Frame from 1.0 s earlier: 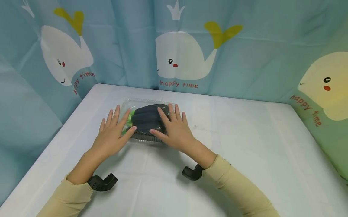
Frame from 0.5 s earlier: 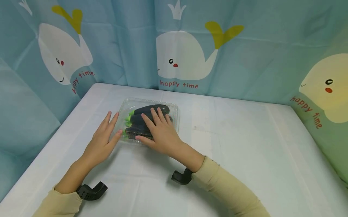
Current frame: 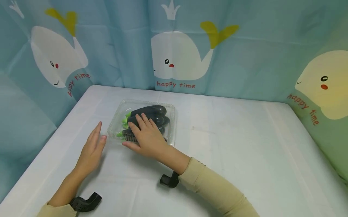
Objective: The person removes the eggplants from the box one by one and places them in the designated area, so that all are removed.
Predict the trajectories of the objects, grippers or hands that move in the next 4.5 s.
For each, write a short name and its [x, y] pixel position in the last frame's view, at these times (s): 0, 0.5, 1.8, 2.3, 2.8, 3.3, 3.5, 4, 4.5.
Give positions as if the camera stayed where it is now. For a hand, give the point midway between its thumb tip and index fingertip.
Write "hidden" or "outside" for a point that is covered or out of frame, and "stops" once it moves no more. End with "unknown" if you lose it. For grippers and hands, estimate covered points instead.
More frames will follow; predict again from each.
left hand: [111, 129] [112, 134] [114, 139] stops
right hand: [133, 132] [123, 135] [120, 133] [119, 132] [119, 131] [120, 131] [120, 130] [121, 133] [131, 131]

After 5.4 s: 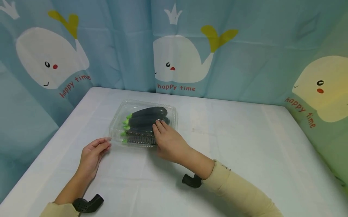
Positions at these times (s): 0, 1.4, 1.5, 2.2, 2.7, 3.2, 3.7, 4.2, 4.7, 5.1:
left hand: [116, 141] [158, 146] [161, 146] [164, 148] [164, 147] [164, 147] [165, 148] [164, 147] [144, 146] [133, 144]

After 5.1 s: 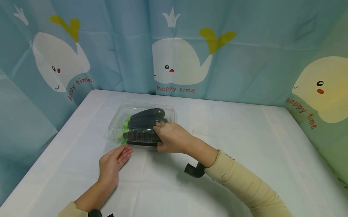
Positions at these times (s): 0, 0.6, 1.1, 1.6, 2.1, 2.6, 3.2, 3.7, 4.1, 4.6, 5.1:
clear plastic box lid: [142, 120] [143, 120] [141, 115] [143, 95] [148, 81] [151, 82] [152, 83] [151, 86] [151, 88] [151, 93] [150, 96]
left hand: [132, 145] [118, 142] [116, 140] [115, 139] [115, 139] [115, 139] [113, 139] stops
right hand: [164, 136] [163, 136] [162, 129] [166, 96] [176, 78] [182, 84] [183, 88] [183, 92] [183, 94] [181, 98] [181, 101]

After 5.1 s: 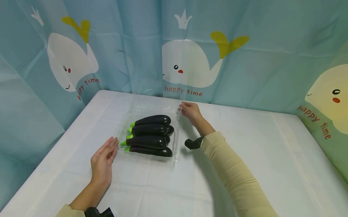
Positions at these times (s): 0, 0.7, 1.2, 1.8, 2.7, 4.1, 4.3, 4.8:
dark eggplant with green stem: [152, 120] [152, 120] [152, 120] [152, 120] [151, 120] [154, 117] [158, 112] [167, 110]
right hand: [188, 104] [187, 107] [185, 109] [182, 100] [161, 115] [167, 115] [171, 111] [180, 110]

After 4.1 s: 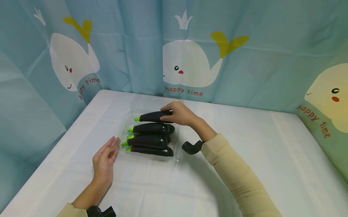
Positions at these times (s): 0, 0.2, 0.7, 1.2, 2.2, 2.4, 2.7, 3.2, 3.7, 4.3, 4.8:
dark eggplant with green stem: [156, 116] [159, 111] [168, 109] [177, 110] [196, 123] [195, 129] [193, 131] [192, 131] [188, 133] stops
right hand: [167, 115] [171, 110] [181, 110] [190, 112] [208, 125] [205, 130] [202, 133] [200, 134] [206, 119] [188, 112] [173, 118]

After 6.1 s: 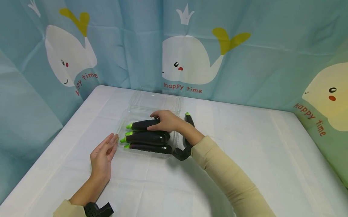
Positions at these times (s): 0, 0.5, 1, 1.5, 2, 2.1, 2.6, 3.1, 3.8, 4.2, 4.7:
dark eggplant with green stem: [148, 125] [148, 124] [165, 112] [175, 111] [185, 112] [186, 113] [191, 116] [198, 118] [202, 125] [201, 128] [200, 129]
right hand: [156, 123] [154, 123] [172, 112] [184, 110] [193, 113] [195, 113] [200, 116] [206, 118] [209, 124] [208, 127] [207, 129]

